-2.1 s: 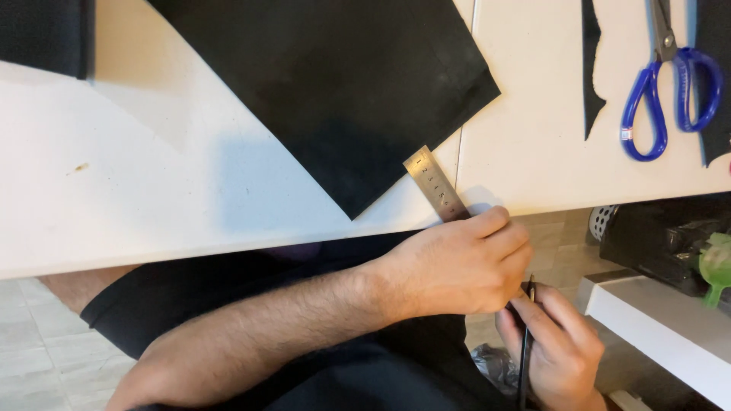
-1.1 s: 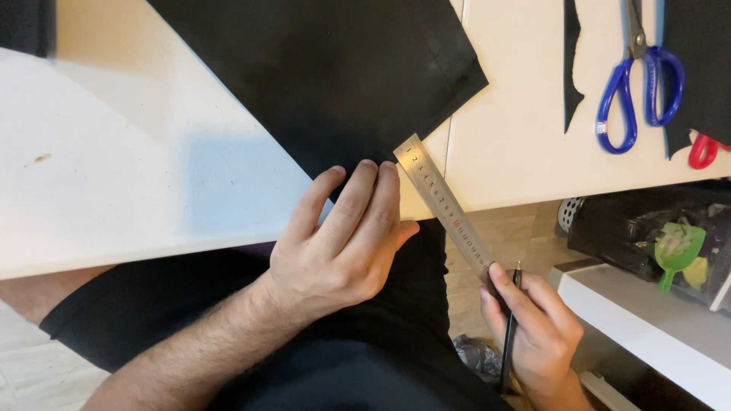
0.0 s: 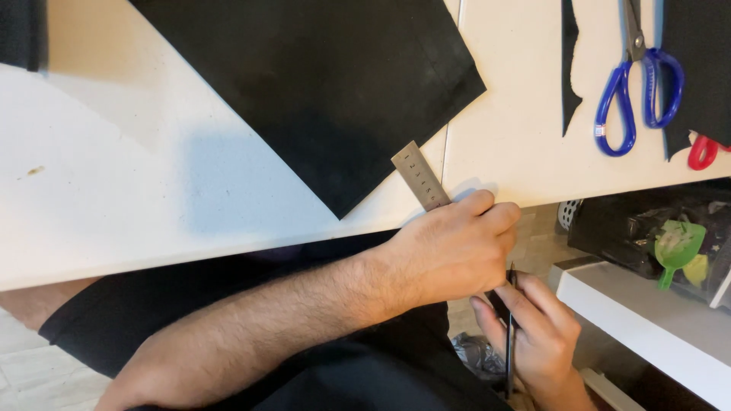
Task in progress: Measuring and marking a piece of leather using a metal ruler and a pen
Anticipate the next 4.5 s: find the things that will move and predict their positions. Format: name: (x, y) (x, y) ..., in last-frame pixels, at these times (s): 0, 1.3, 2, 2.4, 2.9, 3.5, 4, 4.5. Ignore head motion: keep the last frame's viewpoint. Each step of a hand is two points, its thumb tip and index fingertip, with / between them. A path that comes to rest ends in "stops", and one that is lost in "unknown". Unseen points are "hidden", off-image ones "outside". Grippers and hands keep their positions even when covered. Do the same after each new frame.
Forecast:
metal ruler: (439, 203) (440, 203) (439, 198) (437, 201) (440, 199) (408, 221) stops
black pen: (511, 331) (537, 81) (515, 103) (507, 116) (557, 135) (545, 135) stops
left hand: (492, 258)/(476, 267) (497, 256)/(483, 261) (492, 258)/(484, 263) (490, 258)/(482, 263) (496, 255)/(485, 261) (464, 275)/(450, 286) stops
right hand: (484, 298)/(494, 283) (450, 101)/(446, 113) (424, 133)/(420, 132) (423, 135)/(419, 134) (505, 121)/(481, 89) (506, 120)/(484, 85) stops

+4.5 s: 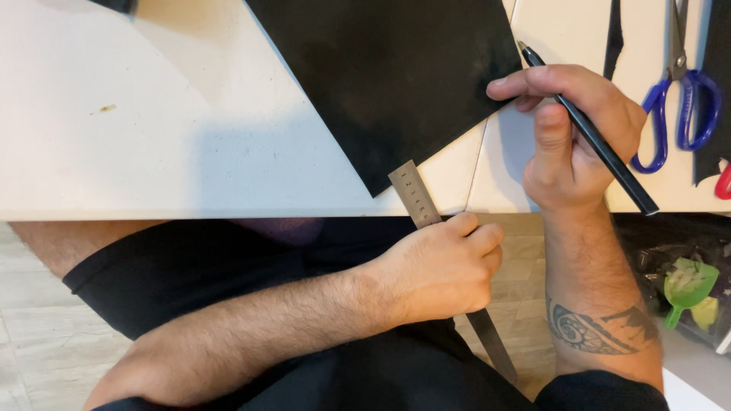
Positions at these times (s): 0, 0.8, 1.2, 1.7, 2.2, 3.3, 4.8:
metal ruler: (428, 220) (427, 222) (427, 221) (430, 221) (430, 221) (429, 222) (313, 248)
black pen: (587, 129) (586, 130) (588, 131) (614, 117) (535, 135) (509, 139) (561, 333)
left hand: (478, 277)/(461, 283) (478, 285)/(460, 288) (476, 284)/(460, 289) (476, 281)/(459, 288) (480, 281)/(463, 284) (477, 283)/(462, 287) (419, 289)/(386, 298)
right hand: (552, 108)/(533, 81) (550, 109)/(534, 81) (551, 110)/(534, 80) (576, 100)/(557, 69) (454, 148)/(454, 149) (427, 152)/(431, 153) (537, 316)/(510, 286)

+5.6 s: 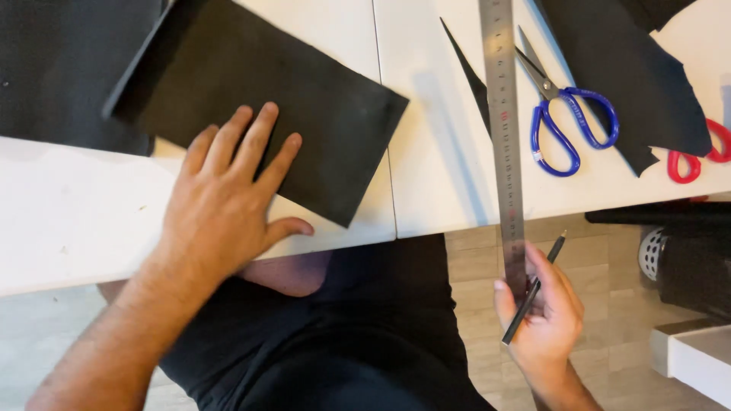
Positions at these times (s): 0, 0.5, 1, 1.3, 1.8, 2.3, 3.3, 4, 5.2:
metal ruler: (505, 137) (403, 215) (362, 215) (357, 210) (354, 199) stops
black pen: (535, 288) (492, 304) (434, 320) (440, 312) stops
black rectangular leather piece: (263, 105) (266, 173) (217, 172) (215, 161) (206, 171) stops
left hand: (313, 230)/(297, 136) (327, 205)/(296, 128) (320, 205)/(292, 141) (336, 185)/(293, 128) (334, 181)/(289, 121) (335, 179)/(290, 124) stops
right hand: (500, 282)/(530, 251) (470, 299)/(473, 274) (410, 314)/(419, 285) (415, 309)/(421, 279) (414, 307)/(419, 274) (415, 309)/(422, 278) (420, 306)/(425, 278) stops

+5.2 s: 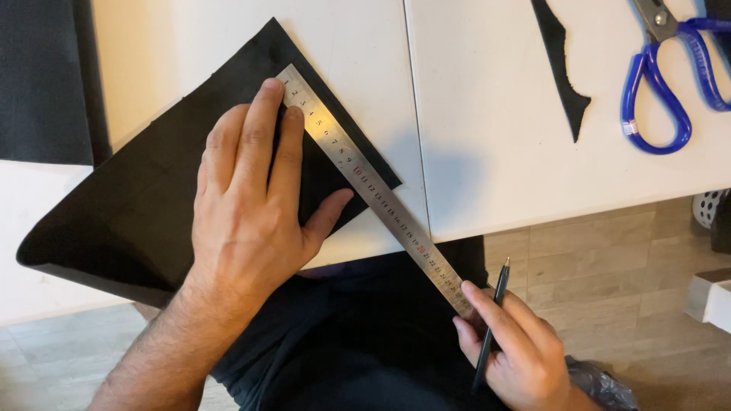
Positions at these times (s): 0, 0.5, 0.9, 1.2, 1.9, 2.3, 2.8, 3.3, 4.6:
metal ruler: (382, 200) (397, 219) (398, 217) (393, 210) (389, 209) (384, 207) (384, 209) (384, 212) (506, 151)
black pen: (490, 326) (562, 348) (474, 231) (473, 230) (448, 198) (400, 140) (362, 106) (357, 112) (557, 328)
left hand: (351, 178)/(291, 109) (367, 183)/(291, 109) (375, 182)/(289, 104) (379, 180)/(290, 108) (377, 181)/(289, 105) (378, 180)/(291, 112) (376, 177)/(292, 116) (376, 177)/(291, 115) (335, 180)/(285, 141)
right hand: (463, 317)/(468, 287) (550, 346)/(530, 282) (435, 215)/(435, 204) (434, 215)/(434, 205) (403, 183)/(404, 173) (352, 125)/(353, 118) (319, 86)/(319, 83) (316, 88)/(315, 83) (518, 318)/(548, 290)

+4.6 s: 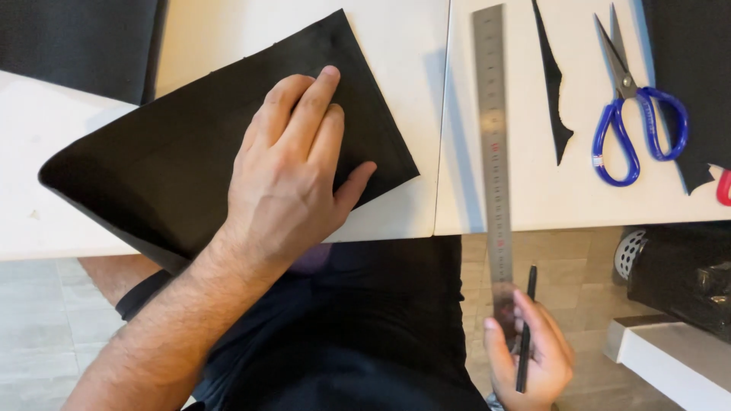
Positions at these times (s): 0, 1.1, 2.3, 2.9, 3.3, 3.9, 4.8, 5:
metal ruler: (497, 171) (529, 200) (502, 232) (452, 260) (448, 263) (444, 263) (455, 252) (457, 252)
black pen: (527, 329) (563, 330) (570, 344) (511, 375) stops
black rectangular leather piece: (223, 143) (320, 97) (386, 100) (394, 97) (373, 106) stops
left hand: (366, 163)/(334, 118) (350, 149)/(359, 155) (356, 181)/(370, 100) (403, 184)/(401, 176) (400, 188)/(391, 178) (429, 209)/(407, 172) (445, 217)/(425, 158) (446, 213)/(427, 158)
right hand: (493, 319)/(521, 294) (529, 315)/(556, 300) (536, 333)/(556, 311) (480, 366)/(494, 343) (481, 372)/(498, 352) stops

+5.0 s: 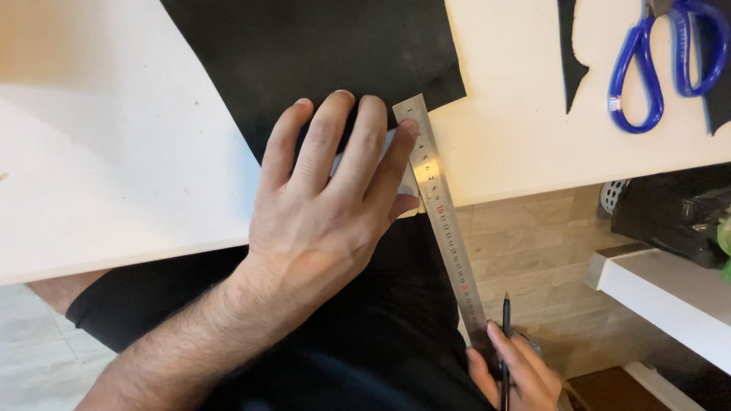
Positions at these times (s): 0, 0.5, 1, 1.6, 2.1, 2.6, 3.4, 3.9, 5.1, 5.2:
left hand: (431, 199)/(402, 121) (432, 195)/(404, 116) (433, 192)/(404, 117) (432, 187)/(403, 118) (430, 194)/(404, 117) (433, 189)/(402, 118) (431, 191)/(407, 117) (431, 193)/(407, 116) (441, 184)/(407, 118) (437, 183)/(406, 118)

